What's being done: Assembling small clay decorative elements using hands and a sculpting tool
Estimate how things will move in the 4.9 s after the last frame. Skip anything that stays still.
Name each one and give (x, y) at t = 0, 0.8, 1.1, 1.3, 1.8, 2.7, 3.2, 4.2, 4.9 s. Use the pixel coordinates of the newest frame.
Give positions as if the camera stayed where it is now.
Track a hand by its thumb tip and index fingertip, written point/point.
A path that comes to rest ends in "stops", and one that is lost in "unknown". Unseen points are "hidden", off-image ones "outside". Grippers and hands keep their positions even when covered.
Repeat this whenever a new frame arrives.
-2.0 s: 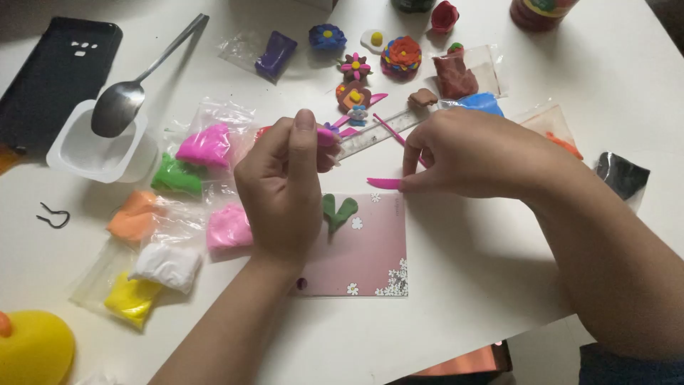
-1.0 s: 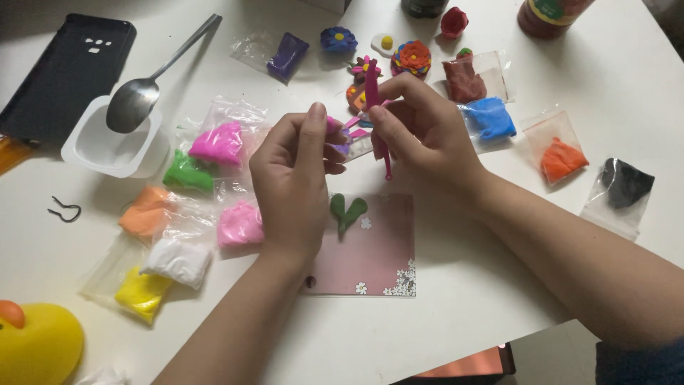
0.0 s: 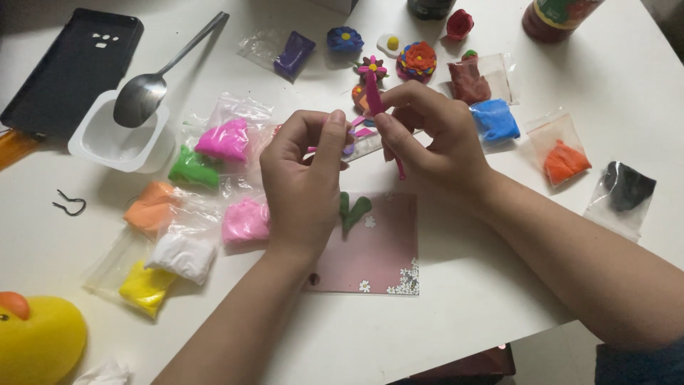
pink plastic sculpting knife: (377, 108) (379, 101) (378, 98) (380, 96) (377, 98) (380, 99) (363, 118) stops
small pink clay piece: hidden hidden hidden hidden hidden (352, 124) (346, 102) (349, 94) (351, 96)
left hand: (338, 115)/(345, 139) (343, 115)/(353, 138) (342, 114)/(352, 133) (345, 113)/(355, 130) (340, 113)/(356, 129) (329, 112)/(366, 130) (295, 106)/(358, 91) (283, 108)/(367, 86) (275, 106)/(368, 88)
right hand: (379, 118)/(376, 116) (380, 111)/(382, 110) (379, 108)/(381, 110) (381, 105)/(382, 107) (378, 109)/(382, 109) (380, 109)/(381, 109) (369, 128)/(380, 125) stops

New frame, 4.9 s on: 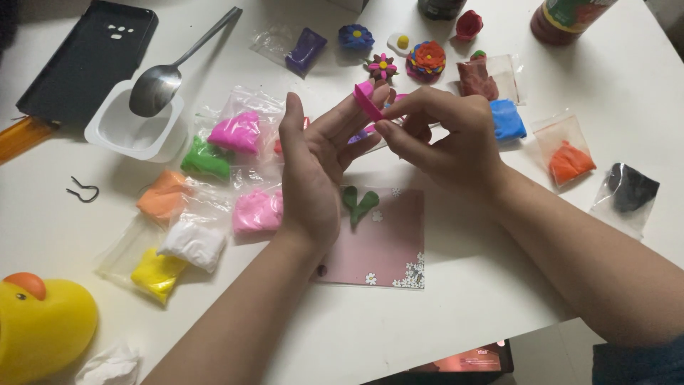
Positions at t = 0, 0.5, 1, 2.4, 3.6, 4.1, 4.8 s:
pink plastic sculpting knife: (374, 114) (383, 110) (380, 110) (391, 101) (382, 108) (382, 115) (387, 105)
left hand: (291, 98)/(381, 84) (279, 97)/(374, 84) (285, 98)/(380, 85) (293, 99)/(373, 88) (293, 100)/(373, 86) (305, 104)/(369, 93) (286, 94)/(387, 82)
right hand: (378, 125)/(388, 122) (389, 121)/(392, 114) (388, 119)/(394, 115) (394, 108)/(398, 108) (387, 116)/(396, 115) (388, 123)/(392, 122) (393, 111)/(398, 115)

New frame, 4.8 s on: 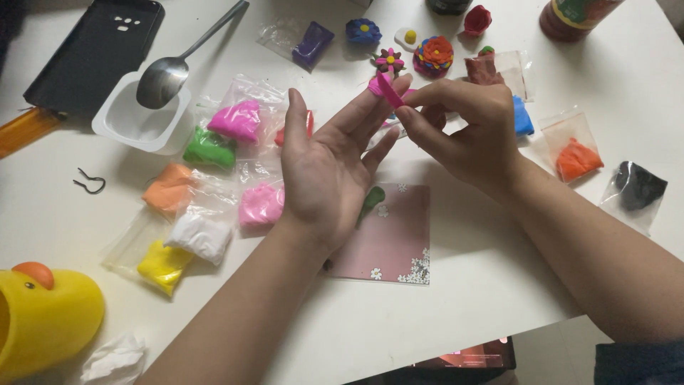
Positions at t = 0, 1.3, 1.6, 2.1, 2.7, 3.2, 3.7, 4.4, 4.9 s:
left hand: (294, 87)/(396, 76) (293, 87)/(386, 76) (296, 86)/(398, 75) (296, 85)/(398, 76) (339, 111)/(381, 83) (290, 82)/(399, 82) (293, 84)/(400, 80) (290, 84)/(399, 81) (315, 110)/(375, 88)
right hand: (401, 106)/(405, 110) (408, 102)/(413, 104) (400, 108)/(410, 113) (399, 109)/(408, 110) (397, 114)/(403, 115) (411, 108)/(415, 109) (411, 107)/(415, 112) (405, 109)/(413, 113) (395, 119)/(403, 122)

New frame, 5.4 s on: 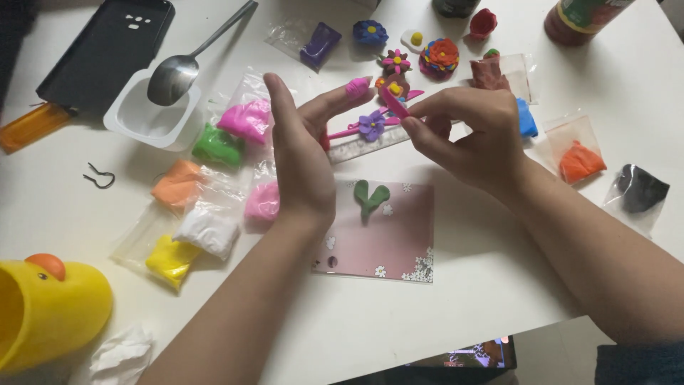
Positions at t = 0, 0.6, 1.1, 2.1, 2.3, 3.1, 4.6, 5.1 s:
small pink clay piece: (356, 87) (380, 90) (379, 89) (377, 90) (377, 90) (380, 97) (384, 86) (382, 88)
left hand: (269, 78)/(370, 82) (297, 89)/(391, 83) (307, 91)/(393, 79) (303, 81)/(386, 83) (304, 83)/(380, 86) (306, 82)/(389, 90) (303, 88)/(390, 83) (305, 92)/(389, 87)
right hand: (405, 118)/(411, 122) (411, 111)/(418, 112) (408, 111)/(416, 115) (402, 116)/(408, 116) (401, 116)/(407, 119) (405, 114)/(412, 118) (410, 110)/(418, 113) (409, 109)/(415, 106)

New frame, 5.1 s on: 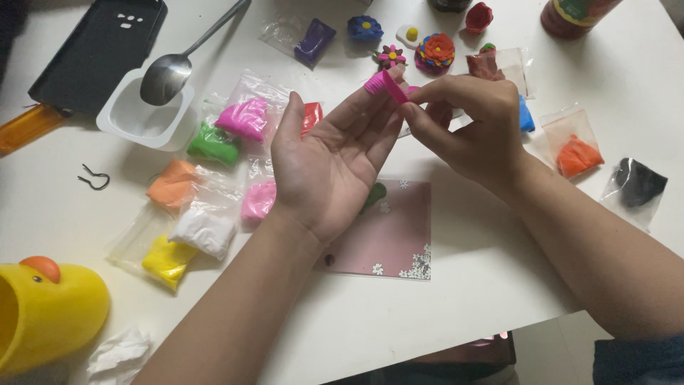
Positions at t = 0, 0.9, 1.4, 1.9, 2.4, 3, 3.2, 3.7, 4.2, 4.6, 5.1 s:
pink plastic sculpting knife: (400, 96) (395, 100) (389, 111) (405, 100) (406, 95) (405, 96) (404, 97) (404, 96) (400, 102) (396, 112) (413, 102)
small pink clay piece: (375, 83) (375, 86) (372, 93) (360, 80) (381, 89) (381, 87) (380, 88) (381, 88) (377, 91) (374, 98) (367, 93)
left hand: (298, 89)/(383, 82) (299, 81)/(386, 79) (336, 106)/(373, 93) (259, 71)/(368, 78) (300, 90)/(389, 87) (302, 87)/(391, 85) (300, 89)/(391, 84) (298, 84)/(391, 83) (291, 76)/(385, 83) (332, 108)/(386, 98) (268, 71)/(377, 91)
right hand: (403, 104)/(410, 101) (399, 109)/(409, 112) (395, 121)/(401, 121) (412, 104)/(417, 110) (411, 101)/(417, 103) (410, 103)/(415, 102) (408, 104)/(413, 104) (406, 105)/(414, 103) (404, 108)/(412, 112) (401, 119)/(407, 122) (416, 107)/(421, 113)

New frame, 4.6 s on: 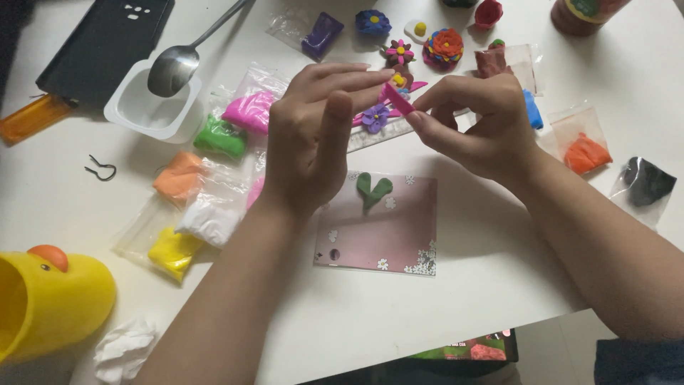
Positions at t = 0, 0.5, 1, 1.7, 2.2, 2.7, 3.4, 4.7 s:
pink plastic sculpting knife: (404, 107) (422, 97) (422, 88) (421, 90) (417, 91) (408, 101) (421, 93) (417, 93)
small pink clay piece: (385, 91) (377, 86) (397, 83) (397, 84) (394, 83) (390, 88) (374, 74) (393, 85)
left hand: (343, 100)/(396, 92) (277, 61)/(387, 84) (309, 79)/(403, 81) (309, 80)/(400, 84) (307, 67)/(407, 80) (330, 87)/(391, 91) (277, 60)/(382, 70) (309, 71)/(396, 81)
right hand: (409, 113)/(415, 117) (425, 102)/(430, 108) (423, 92)/(433, 100) (425, 95)/(434, 102) (422, 97)/(428, 103) (411, 108)/(421, 111) (425, 99)/(431, 106) (421, 97)/(428, 102)

